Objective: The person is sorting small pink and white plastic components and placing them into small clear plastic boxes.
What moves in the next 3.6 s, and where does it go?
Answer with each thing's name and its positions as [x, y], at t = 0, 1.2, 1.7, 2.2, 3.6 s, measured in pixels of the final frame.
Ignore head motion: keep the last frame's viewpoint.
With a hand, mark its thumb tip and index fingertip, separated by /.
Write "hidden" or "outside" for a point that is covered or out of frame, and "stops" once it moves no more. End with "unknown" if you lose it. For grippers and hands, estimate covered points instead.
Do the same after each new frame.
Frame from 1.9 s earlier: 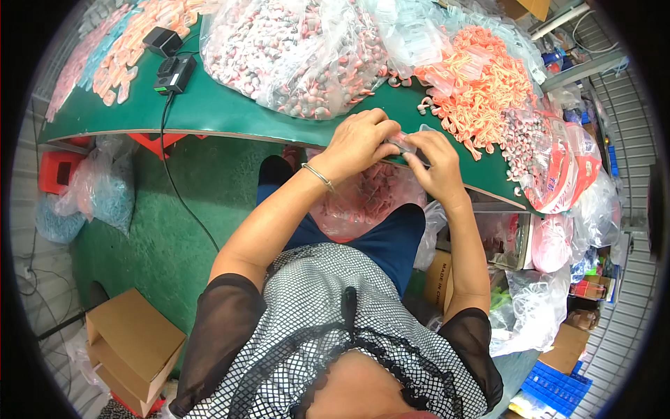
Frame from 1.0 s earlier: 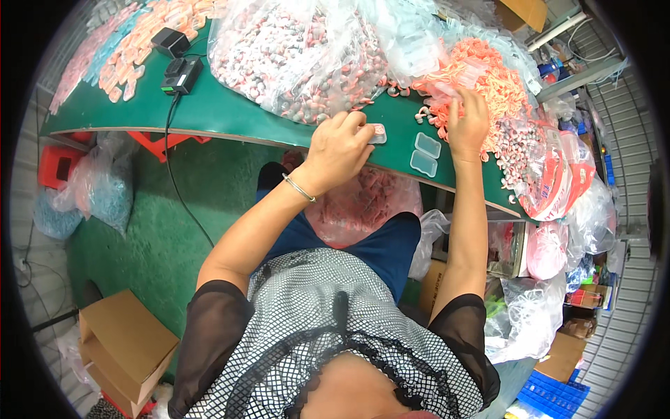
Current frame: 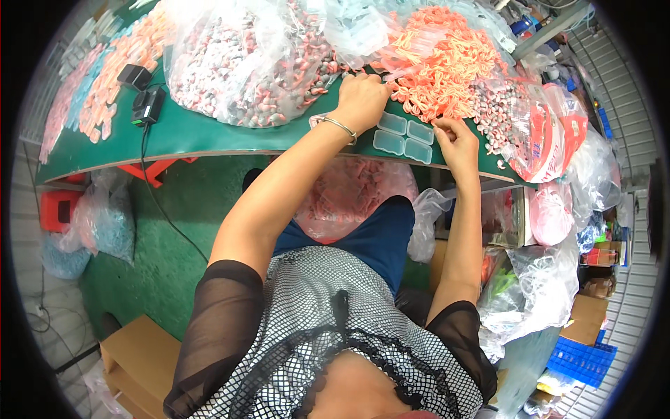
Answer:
pink and grey earplug: hidden hidden hidden [383, 120] [390, 146]
pink and grey earplug: hidden hidden hidden [462, 141] [398, 149]
left hand: [378, 99]/[381, 97] [363, 114]/[370, 114] [370, 116]/[365, 111] [376, 118]/[376, 114] [376, 157]/[383, 133]
right hand: [435, 130]/[438, 122] [481, 122]/[484, 120] [462, 147]/[459, 143] [458, 141]/[460, 135] [450, 134]/[450, 129]

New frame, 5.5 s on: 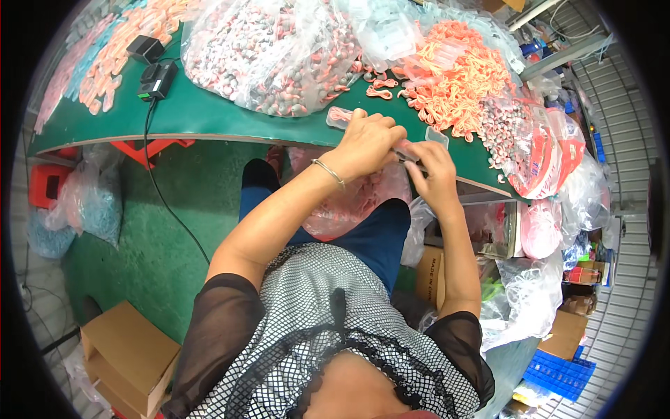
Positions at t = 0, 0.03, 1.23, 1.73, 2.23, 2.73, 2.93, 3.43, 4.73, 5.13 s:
small clear plastic box: [406, 152] [405, 152] [379, 136] [376, 135] [373, 134] stops
small clear plastic box: hidden hidden [438, 86] [411, 140] [411, 144] stops
left hand: [393, 155]/[402, 132] [395, 154]/[402, 134] [369, 143]/[375, 129] [395, 150]/[400, 133] [395, 152]/[397, 140] [398, 108]/[392, 105] [401, 103]/[395, 97] [396, 92]/[393, 90] [405, 149]/[402, 147] [409, 156]/[408, 148]
right hand: [413, 159]/[416, 144] [411, 161]/[413, 145] [452, 88]/[452, 82] [421, 134]/[421, 131] [443, 159]/[446, 148] [454, 155]/[456, 147] [468, 155]/[468, 150] [486, 155]/[487, 150] [427, 157]/[430, 154] [422, 159]/[421, 152]

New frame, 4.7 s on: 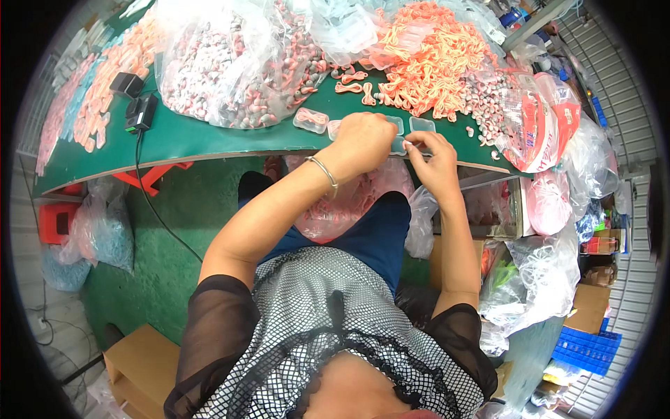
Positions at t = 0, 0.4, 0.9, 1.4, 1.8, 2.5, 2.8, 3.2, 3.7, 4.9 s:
coiled orange cord: [368, 94] [368, 94] [368, 94] [368, 91] [396, 117] [388, 143] [391, 140] [388, 141] hidden hidden
pink and grey earplug: [407, 145] [403, 145] [399, 146] [394, 144] [392, 144] hidden hidden hidden hidden hidden
left hand: [385, 139]/[381, 138] [390, 146]/[388, 138] [385, 157]/[387, 142] [383, 155]/[385, 137] [384, 153]/[385, 128] [382, 153]/[382, 134] [380, 153]/[383, 134] [383, 147]/[383, 124] [383, 145]/[380, 136] [403, 124]/[396, 119]
right hand: [409, 145]/[412, 140] [404, 147]/[402, 140] [405, 146]/[402, 141] [367, 96]/[378, 99] [398, 117]/[404, 120] [394, 146]/[393, 134] [401, 125]/[400, 112] [399, 143]/[402, 128] [393, 147]/[395, 133] [468, 132]/[470, 129]

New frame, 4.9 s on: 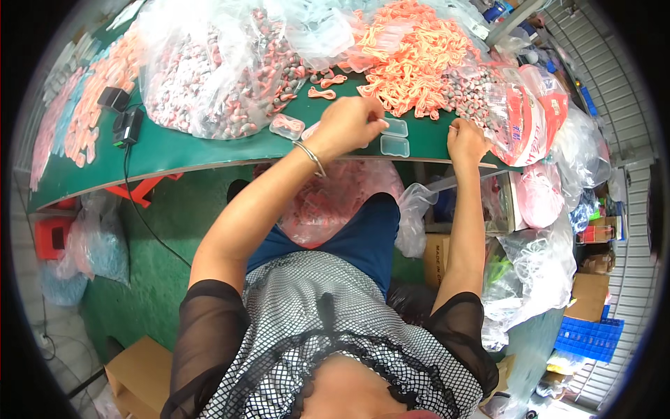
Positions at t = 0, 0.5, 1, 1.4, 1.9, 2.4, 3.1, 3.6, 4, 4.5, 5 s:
coiled orange cord: [321, 93] [321, 93] [321, 93] [321, 93] [321, 94] [394, 135] [388, 142] [388, 149] hidden hidden hidden
left hand: [383, 125]/[376, 120] [391, 148]/[387, 143] [386, 156]/[385, 142] [384, 155]/[387, 134] [381, 153]/[382, 135] [378, 159]/[381, 131] [378, 159]/[380, 132] [381, 157]/[385, 128] [385, 147]/[382, 135] [385, 150]/[380, 133] [384, 142]/[379, 132]
right hand: [451, 129]/[454, 125] [401, 149]/[404, 143] [402, 148]/[402, 143] [407, 122]/[406, 116] [332, 99]/[335, 90] [402, 137]/[403, 130] [405, 126]/[402, 118] [405, 149]/[405, 132] [396, 148]/[396, 131] [392, 151]/[394, 129] [389, 152]/[392, 126]

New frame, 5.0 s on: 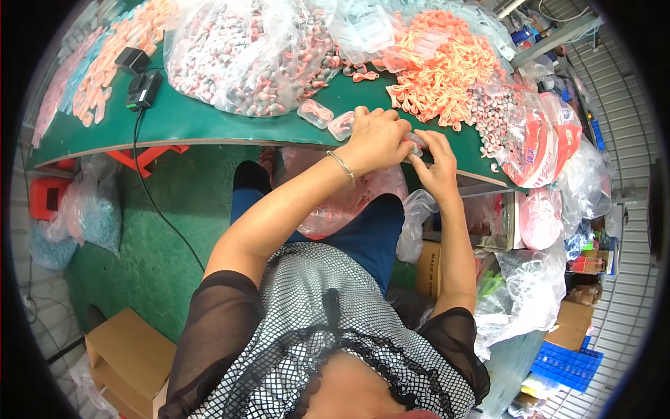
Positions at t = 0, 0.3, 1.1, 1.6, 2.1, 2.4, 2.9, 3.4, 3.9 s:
small clear plastic box: [342, 126] [342, 126] [342, 126] [350, 127] [350, 144] [346, 190] hidden hidden hidden
small clear plastic box: [415, 142] [414, 144] [415, 143] [383, 127] [371, 143] [362, 179] hidden hidden hidden
small clear plastic box: hidden hidden hidden [376, 146] [379, 162] [372, 189] hidden hidden hidden
left hand: [407, 145]/[403, 134] [406, 143]/[403, 134] [403, 150]/[405, 138] [347, 147]/[352, 113] [351, 159]/[355, 132] [345, 194]/[345, 191] [330, 200]/[323, 207] [361, 196]/[365, 190] [335, 127]/[337, 119]
right hand: [410, 155]/[417, 131] [408, 155]/[416, 132] [412, 151]/[416, 135] [378, 146]/[391, 121] [364, 162]/[376, 137] [356, 190]/[361, 182] [340, 203]/[347, 196] [363, 58]/[370, 48] [369, 134]/[369, 128]

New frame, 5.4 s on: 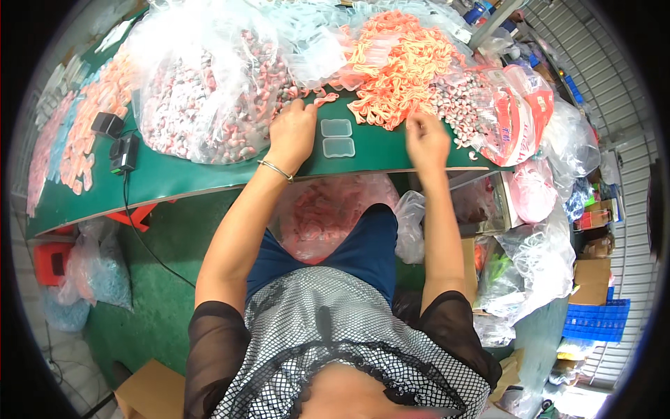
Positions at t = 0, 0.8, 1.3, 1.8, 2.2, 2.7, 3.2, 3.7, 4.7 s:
small clear plastic box: [337, 138] [337, 138] [338, 137] [337, 139] [331, 144] [330, 143] [330, 143] [337, 147] [312, 150]
coiled orange cord: [327, 100] [327, 100] [327, 100] [327, 100] [326, 102] [333, 146] [334, 146] [335, 146] hidden
pink and grey earplug: hidden [384, 141] [346, 147] [348, 148] [342, 151] hidden hidden hidden hidden
left hand: [304, 117]/[305, 115] [331, 142]/[328, 137] [334, 152]/[331, 146] [335, 159]/[328, 137] [331, 164]/[323, 142] [329, 165]/[322, 142] [330, 164]/[322, 141] [332, 161]/[325, 134] [311, 162]/[306, 146]
right hand: [408, 122]/[409, 121] [396, 140]/[395, 135] [356, 149]/[348, 145] [352, 123]/[346, 117] [333, 100]/[330, 95] [346, 143]/[344, 138] [351, 136]/[340, 126] [356, 142]/[351, 128] [319, 89]/[320, 76]

